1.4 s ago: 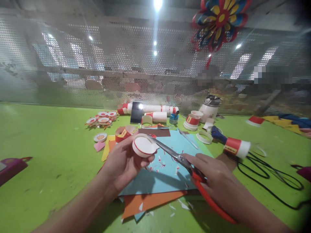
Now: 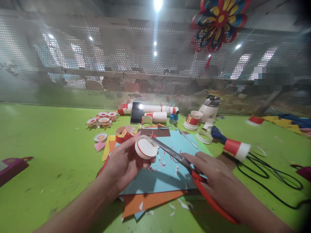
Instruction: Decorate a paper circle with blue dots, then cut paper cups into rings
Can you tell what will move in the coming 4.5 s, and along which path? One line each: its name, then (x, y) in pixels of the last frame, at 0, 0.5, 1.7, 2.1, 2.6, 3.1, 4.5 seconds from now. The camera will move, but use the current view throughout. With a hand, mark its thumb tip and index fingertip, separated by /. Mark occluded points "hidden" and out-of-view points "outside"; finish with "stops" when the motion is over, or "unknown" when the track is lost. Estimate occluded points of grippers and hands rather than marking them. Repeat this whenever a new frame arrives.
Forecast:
white paper cup base with red rim: (146, 148) (146, 146) (155, 145) (156, 146) (155, 149) (161, 155) (152, 147)
red-handled scissors: (191, 169) (191, 168) (197, 155) (194, 157) (189, 165) hidden (197, 174)
red and white paper cup: (237, 150) (237, 150) (237, 150) (237, 150) (237, 150) (237, 150) (220, 141)
left hand: (145, 138)/(153, 143) (143, 137)/(150, 140) (162, 156)/(158, 133) (163, 154)/(160, 137) (160, 153)/(160, 139) (167, 161)/(165, 145) (160, 149)/(155, 140)
right hand: (194, 170)/(180, 159) (191, 172)/(177, 164) (185, 154)/(184, 147) (190, 155)/(191, 146) (187, 157)/(184, 148) (166, 154)/(167, 160) (222, 140)/(223, 136)

